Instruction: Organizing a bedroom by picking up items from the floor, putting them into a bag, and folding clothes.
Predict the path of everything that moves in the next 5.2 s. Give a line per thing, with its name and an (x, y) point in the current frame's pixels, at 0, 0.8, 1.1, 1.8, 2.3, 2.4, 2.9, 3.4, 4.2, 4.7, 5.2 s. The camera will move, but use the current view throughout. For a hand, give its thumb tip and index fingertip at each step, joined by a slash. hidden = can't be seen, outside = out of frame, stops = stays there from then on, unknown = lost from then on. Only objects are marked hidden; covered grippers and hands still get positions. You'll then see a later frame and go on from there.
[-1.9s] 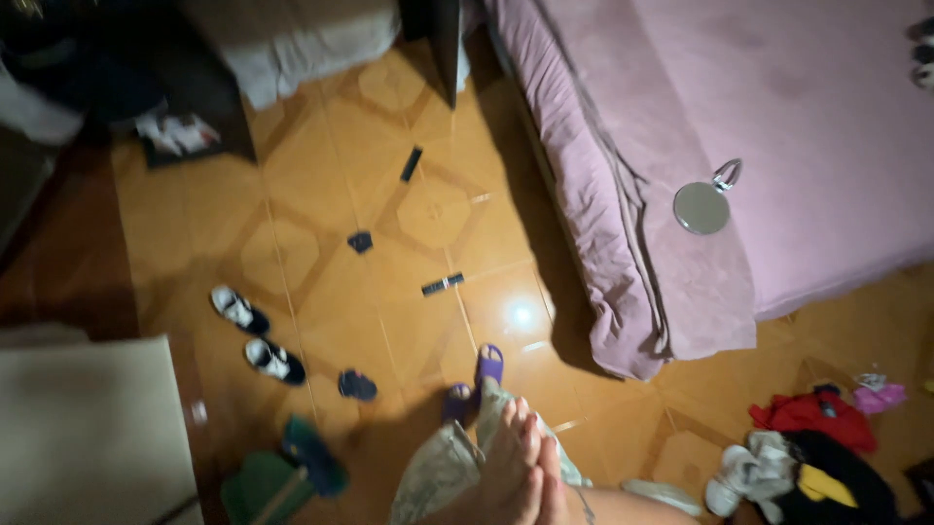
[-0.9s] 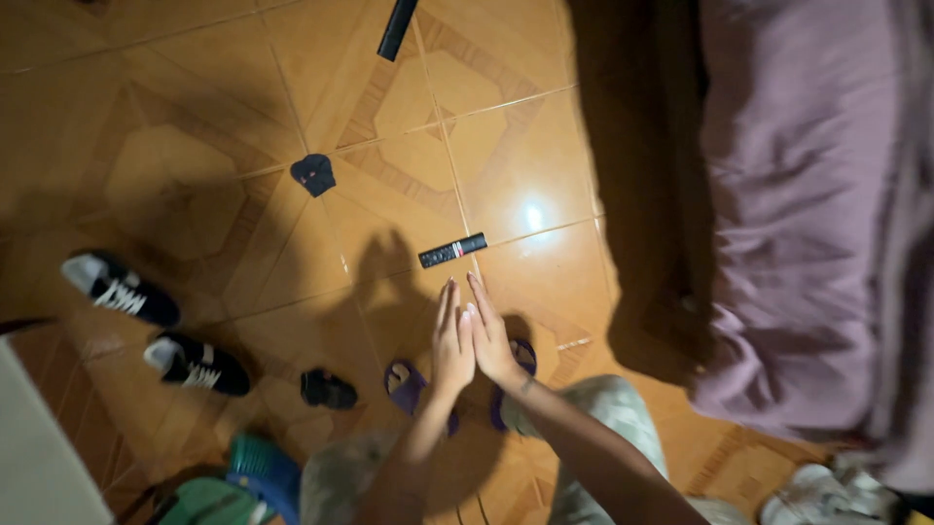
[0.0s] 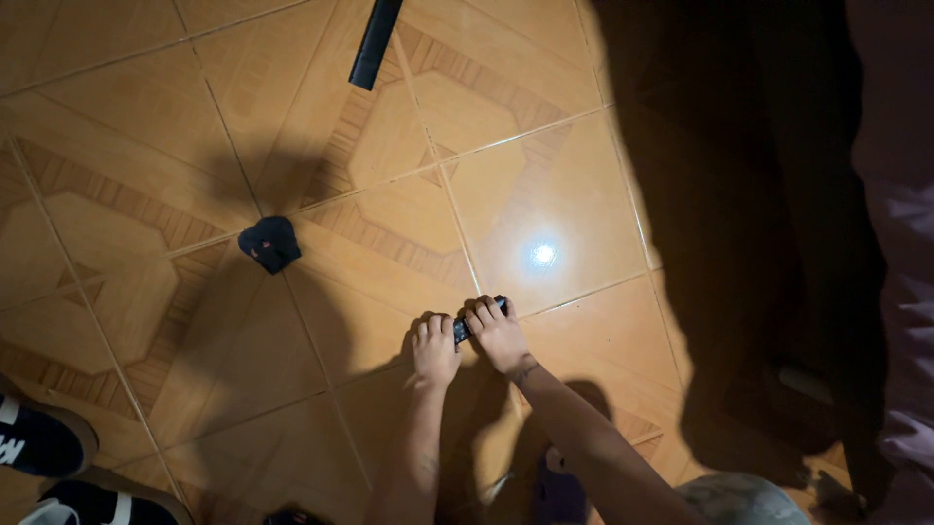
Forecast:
black remote control: (464, 327) (436, 270) (401, 251) hidden outside outside (325, 85) (375, 103) outside hidden hidden
black remote back cover: (375, 39) (375, 39) (375, 39) (375, 39) (375, 39) (375, 39) (375, 39) (399, 72) outside hidden hidden
left hand: (455, 345)/(449, 318) (431, 287)/(409, 242) (387, 272)/(306, 184) unknown
right hand: (470, 322)/(466, 310) (472, 290)/(464, 251) (452, 312)/(454, 239) unknown

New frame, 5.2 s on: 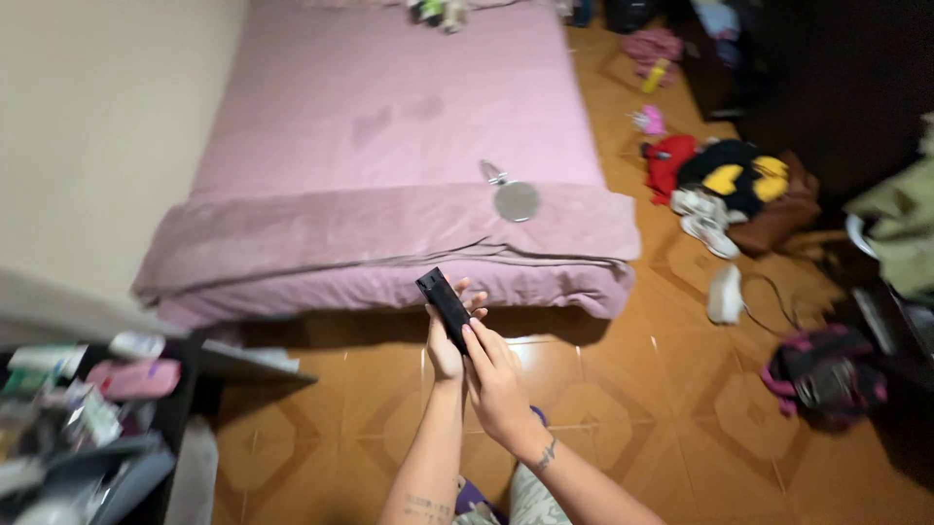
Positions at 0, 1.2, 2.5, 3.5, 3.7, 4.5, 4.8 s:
black remote control: (448, 311) (598, 228) (599, 252) (629, 260) (629, 252) (575, 248) (573, 248)
black remote back cover: (452, 316) (609, 235) hidden (636, 249) (637, 243) (580, 244) (577, 244)
left hand: (429, 306)/(449, 279) (568, 209)/(606, 192) (555, 229)/(556, 223) (601, 274)/(604, 253) (592, 262)/(584, 231) (539, 215)/(577, 215) (526, 230)/(579, 238)
right hand: (468, 358)/(467, 328) (610, 288)/(613, 254) (639, 268)/(644, 244) (676, 267)/(679, 247) (677, 263)/(682, 248) (604, 298)/(594, 277) (606, 295)/(596, 274)

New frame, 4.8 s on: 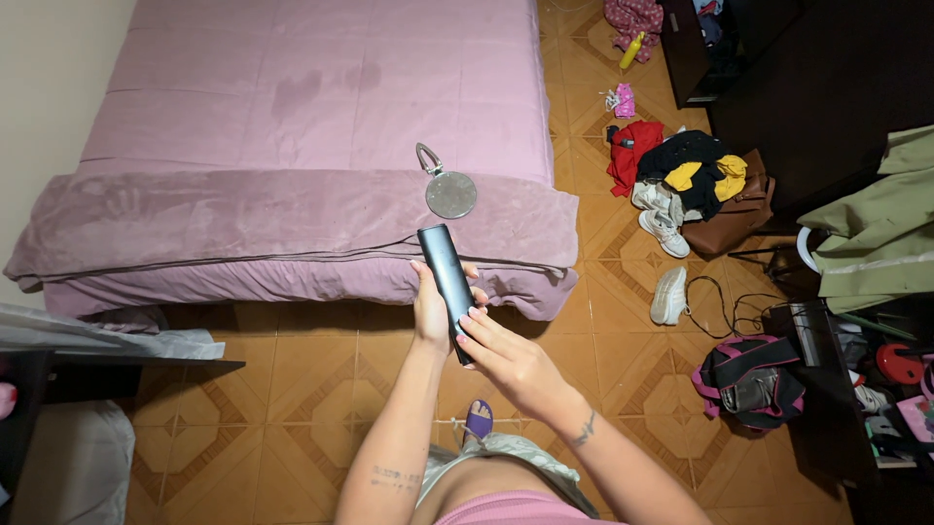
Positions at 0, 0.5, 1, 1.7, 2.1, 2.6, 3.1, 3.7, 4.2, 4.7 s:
black remote control: (450, 295) (452, 274) (396, 195) (341, 83) (371, 83) (353, 74) (350, 70) (363, 113) (395, 195) (388, 203)
black remote back cover: (450, 295) (451, 278) (405, 211) (364, 115) (369, 116) (376, 117) (376, 117) hidden hidden hidden
left hand: (408, 263)/(470, 274) (421, 240)/(462, 241) (406, 190)/(410, 191) (325, 82)/(339, 83) (336, 103)/(351, 93) (338, 127)/(348, 110) (360, 132)/(370, 120) (352, 138)/(337, 103) (368, 251)/(357, 241) (383, 254)/(379, 242)
right hand: (467, 362)/(458, 339) (478, 334)/(464, 317) (430, 268)/(419, 249) (392, 160)/(381, 139) (419, 142)/(431, 119) (411, 137)/(414, 121) (391, 126)/(387, 109) (402, 153)/(411, 141) (402, 217)/(425, 229) (439, 254)/(448, 253)

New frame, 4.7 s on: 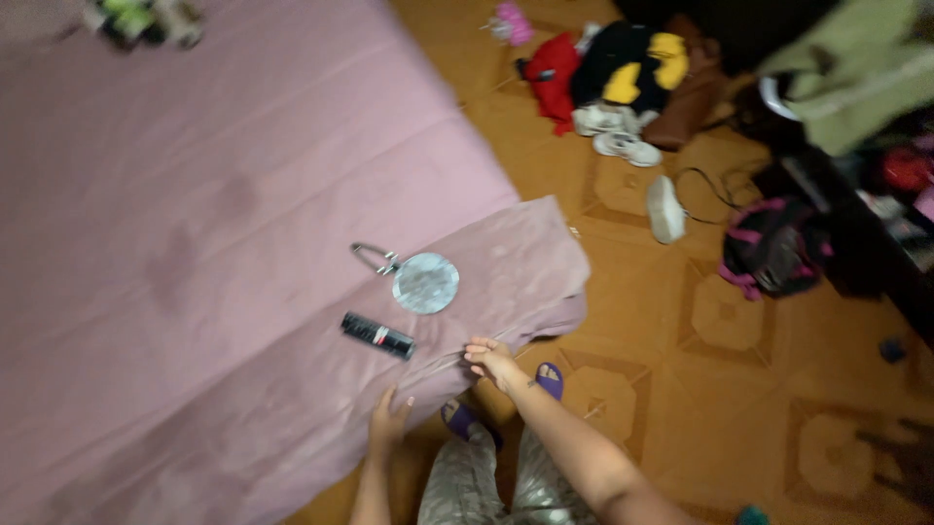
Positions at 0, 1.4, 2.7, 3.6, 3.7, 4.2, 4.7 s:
black and pink duffel bag: (773, 248) (773, 248) (751, 242) (697, 275) (699, 272) (716, 268) (696, 276)
silver pouch: (785, 254) (785, 254) (785, 254) (696, 271) (698, 268) (707, 269) (717, 264)
left hand: (413, 397)/(396, 380) (900, 252)/(888, 256) (754, 269)/(744, 273) (733, 293)/(729, 286) (732, 292)/(735, 286) (738, 291)/(742, 291) (729, 284)/(732, 281)
right hand: (465, 355)/(468, 341) (896, 260)/(905, 248) (755, 250)/(751, 246) (718, 278)/(718, 272) (723, 278)/(722, 276) (714, 288)/(706, 290) (722, 282)/(720, 271)

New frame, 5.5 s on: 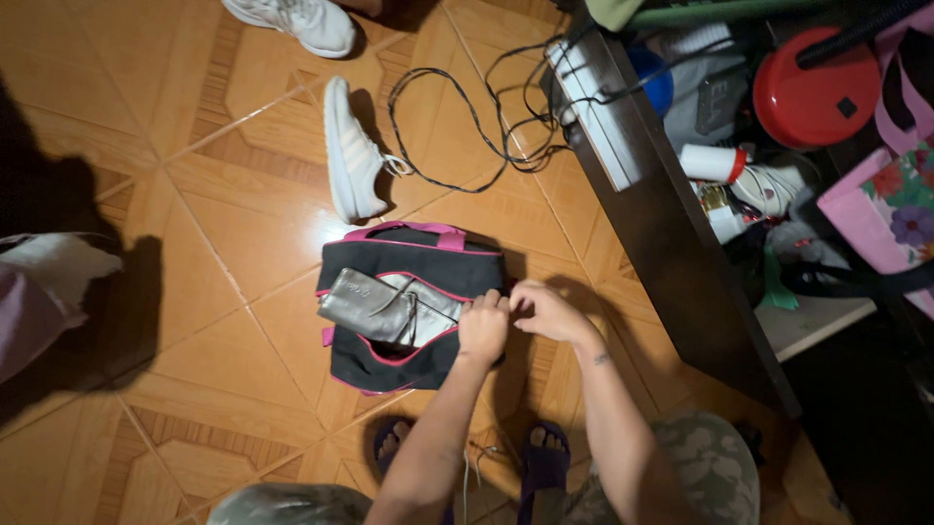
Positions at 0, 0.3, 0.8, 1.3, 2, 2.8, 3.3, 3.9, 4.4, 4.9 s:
black and pink duffel bag: (413, 308) (410, 305) (419, 303) (421, 303) (438, 306) (432, 308) (434, 309) (430, 314) (417, 313) (293, 386)
silver pouch: (385, 309) (379, 303) (356, 305) (357, 294) (392, 307) hidden hidden hidden hidden hidden
left hand: (505, 305)/(504, 307) (488, 306)/(483, 309) (416, 295)/(410, 302) (382, 300)/(373, 303) (415, 322)/(412, 334) (421, 304)/(415, 306) (347, 318)/(333, 324) (418, 346)/(424, 336) (432, 263)/(438, 251) (308, 402)/(327, 366)
right hand: (516, 318)/(514, 306) (490, 308)/(483, 293) (464, 312)/(455, 289) (446, 308)/(444, 304) (415, 316)/(413, 316) (437, 314)/(424, 290) (443, 316)/(436, 297) (456, 244)/(469, 213) (432, 284)/(413, 252) (313, 431)/(290, 394)

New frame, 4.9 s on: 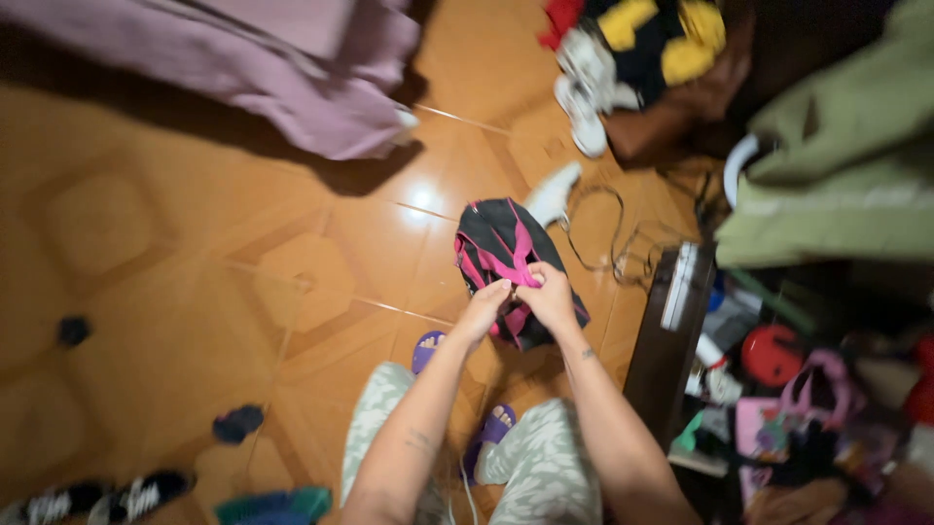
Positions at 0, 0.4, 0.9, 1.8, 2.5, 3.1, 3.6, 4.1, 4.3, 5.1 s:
black and pink duffel bag: (514, 273) (346, 292) outside outside outside outside outside outside outside outside
left hand: (513, 282)/(515, 277) (375, 266)/(379, 257) outside outside outside outside outside outside outside outside
right hand: (517, 292)/(517, 274) (351, 291)/(363, 260) outside outside outside outside outside outside outside outside

